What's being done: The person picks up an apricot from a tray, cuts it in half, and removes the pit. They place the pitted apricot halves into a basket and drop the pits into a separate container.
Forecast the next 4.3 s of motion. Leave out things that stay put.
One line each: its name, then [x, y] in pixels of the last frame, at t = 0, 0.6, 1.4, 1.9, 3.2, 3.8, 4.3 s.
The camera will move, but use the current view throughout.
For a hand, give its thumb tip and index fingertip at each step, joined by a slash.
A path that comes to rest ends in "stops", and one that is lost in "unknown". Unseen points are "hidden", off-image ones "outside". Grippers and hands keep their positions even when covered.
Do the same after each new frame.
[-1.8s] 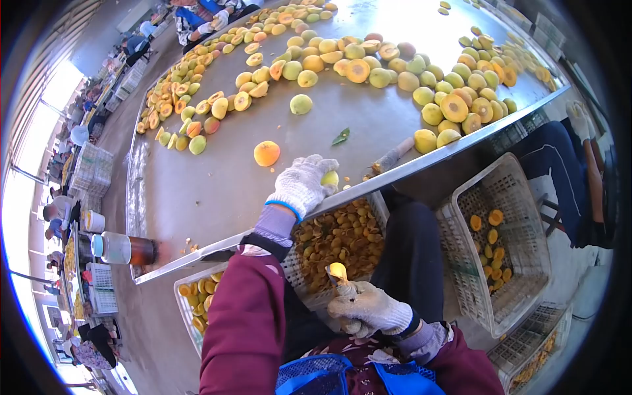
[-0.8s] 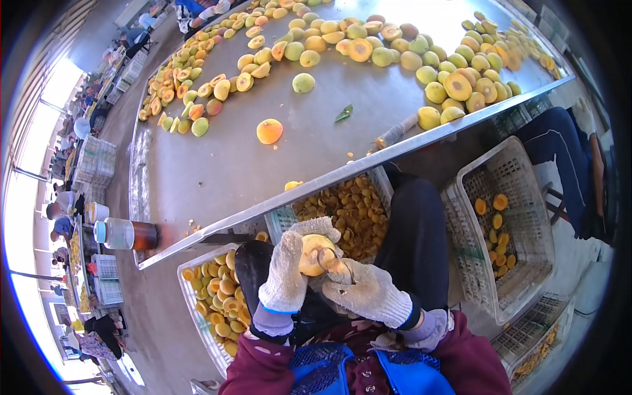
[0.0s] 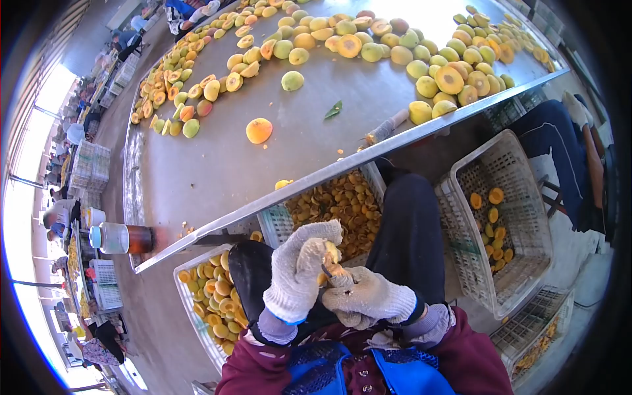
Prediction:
metal loop pitting tool: [337, 275] [345, 270] [347, 282] [351, 279] [345, 256] [340, 255] [330, 263]
yellow-green apricot half: [329, 257] [325, 247] [345, 264] [358, 258] [228, 266] hidden hidden
orange apricot half: [259, 130] [259, 130] [259, 130] [259, 130] [259, 130] [262, 129] [299, 219]
left hand: [317, 238]/[334, 232] [332, 243]/[328, 224] [334, 250]/[352, 244] [362, 253]/[373, 242] [214, 248]/[220, 241] [275, 144]/[269, 121] [267, 198]/[301, 194]
right hand: [325, 298]/[331, 303] [329, 294]/[336, 302] [345, 313]/[335, 311] [362, 310]/[342, 310] [339, 286]/[339, 292] [324, 277]/[332, 283] [315, 283]/[320, 283]

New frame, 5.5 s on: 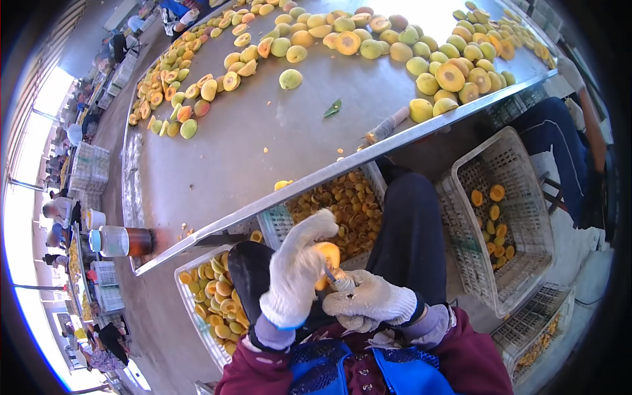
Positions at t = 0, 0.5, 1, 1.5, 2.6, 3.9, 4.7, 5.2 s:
metal loop pitting tool: [339, 278] [349, 284] [353, 279] [350, 277] [338, 286] [283, 274] [275, 280] [292, 273]
orange apricot half: [327, 259] [322, 269] [331, 263] [337, 247] [298, 269] hidden hidden hidden
left hand: [331, 252]/[338, 233] [344, 249]/[346, 237] [351, 239]/[351, 225] [354, 241]/[353, 217] [272, 233]/[313, 233] [199, 276]/[197, 274] [217, 275]/[210, 265] [285, 271]/[283, 261]
right hand: [326, 305]/[331, 306] [333, 308]/[340, 314] [335, 305]/[339, 310] [347, 306]/[339, 302] [344, 330]/[337, 320] [293, 301]/[300, 304] [282, 305]/[288, 306] [284, 293]/[290, 294]

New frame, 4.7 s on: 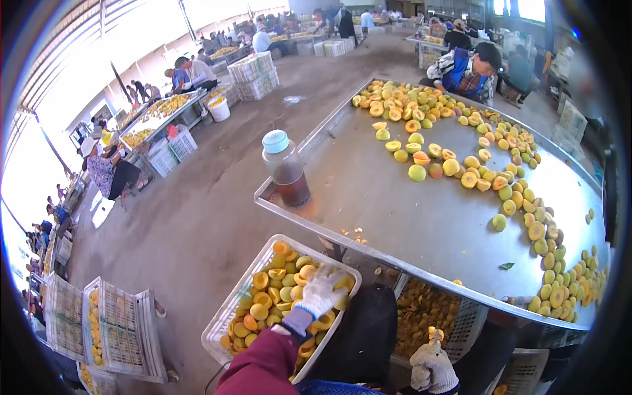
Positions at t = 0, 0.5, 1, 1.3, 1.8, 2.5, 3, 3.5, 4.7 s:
metal loop pitting tool: [434, 339] [447, 342] [459, 345] [464, 346] [473, 349] [471, 348] [471, 347] [467, 350] [465, 347]
pale yellow apricot half with pit: hidden hidden hidden hidden [536, 304] [536, 304] [536, 304] [537, 305] [496, 283]
yellow apricot half: hidden hidden hidden hidden [530, 302] [530, 302] [530, 302] [522, 307] [468, 275]
left hand: [345, 288]/[345, 275] [460, 338]/[463, 332] [528, 310]/[533, 303] [554, 321]/[559, 319] [542, 293]/[545, 284] [542, 270]/[546, 258] [517, 268]/[523, 266] [531, 307]/[544, 307] [521, 237]/[528, 220]
right hand: [421, 357]/[420, 360] [446, 350]/[442, 353] [455, 352]/[449, 351] [450, 356]/[444, 355] [473, 348]/[468, 351] [473, 352]/[467, 357] [468, 355]/[466, 353] [463, 358]/[461, 357] [462, 355]/[462, 353]

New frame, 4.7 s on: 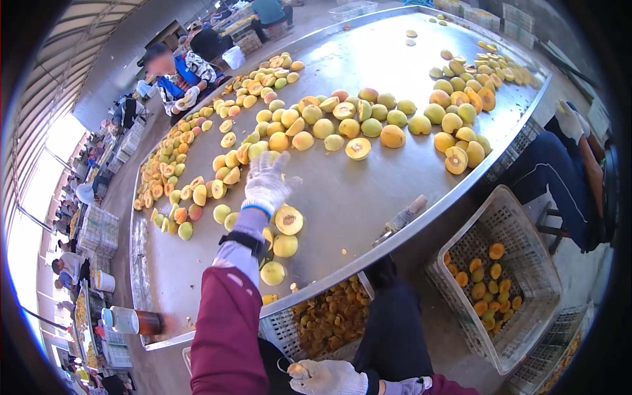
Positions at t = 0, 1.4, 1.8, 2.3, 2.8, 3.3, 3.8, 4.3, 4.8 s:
metal loop pitting tool: [295, 370] [293, 368] [297, 379] [291, 388] [289, 390] [289, 392] [293, 388] [306, 393] outside
yellow apricot half: hidden [247, 327] [269, 373] [267, 390] [264, 389] [265, 394] [272, 381] [275, 388] [276, 378]
left hand: [296, 182]/[288, 158] [224, 315]/[252, 304] [236, 363]/[268, 343] [241, 390]/[256, 359] [228, 378]/[265, 357] [226, 376]/[279, 368] [263, 383]/[262, 361] [295, 382]/[293, 366] [301, 384]/[302, 366]
right hand: [293, 382]/[296, 377] [284, 386]/[290, 368] outside/[295, 377] outside/[291, 388] outside/[292, 387] outside/[294, 393] outside outside outside

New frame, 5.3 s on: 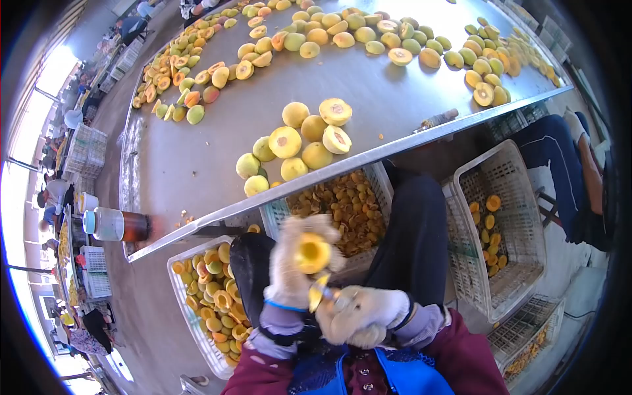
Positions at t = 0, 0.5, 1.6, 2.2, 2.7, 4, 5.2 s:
metal loop pitting tool: [329, 295] [323, 267] [328, 267] [335, 268] [347, 274] [347, 280] [335, 253]
yellow-green apricot half: [256, 186] [256, 185] [314, 257] [324, 253] [344, 251] hidden hidden
left hand: [287, 220]/[321, 222] [254, 185]/[240, 184] [290, 232]/[323, 227] [297, 223]/[335, 228] [340, 229]/[349, 225] [359, 245]/[358, 236] [240, 152]/[252, 147]
right hand: [333, 330]/[339, 327] [314, 292]/[327, 298] [318, 284]/[328, 272] [321, 289]/[330, 282] [328, 296]/[334, 301] [347, 308]/[339, 307] [323, 274]/[324, 272]

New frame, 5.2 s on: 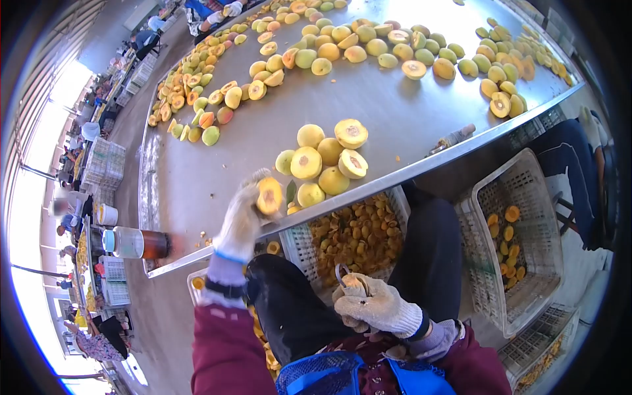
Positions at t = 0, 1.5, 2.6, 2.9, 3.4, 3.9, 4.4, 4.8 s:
metal loop pitting tool: [350, 282] [371, 292] [365, 284] [358, 288] [357, 288] [370, 292] [373, 304] hidden
pale green apricot half: [269, 196] [268, 285] hidden hidden hidden hidden hidden hidden
yellow apricot half: [310, 195] [310, 195] [295, 181] [318, 233] [348, 280] [363, 278] [379, 284] hidden
left hand: [255, 183]/[267, 175] [244, 267]/[263, 259] [298, 190]/[285, 169] [293, 214]/[322, 208] [328, 269]/[348, 249] [342, 261]/[361, 247] [372, 270]/[379, 259] [395, 283]/[390, 263]
right hand: [337, 304]/[338, 300] [360, 322]/[360, 321] [354, 310]/[360, 310] [347, 309]/[348, 307] [345, 306]/[351, 287] [349, 314]/[350, 311] [365, 330]/[367, 334] [374, 339]/[365, 336]

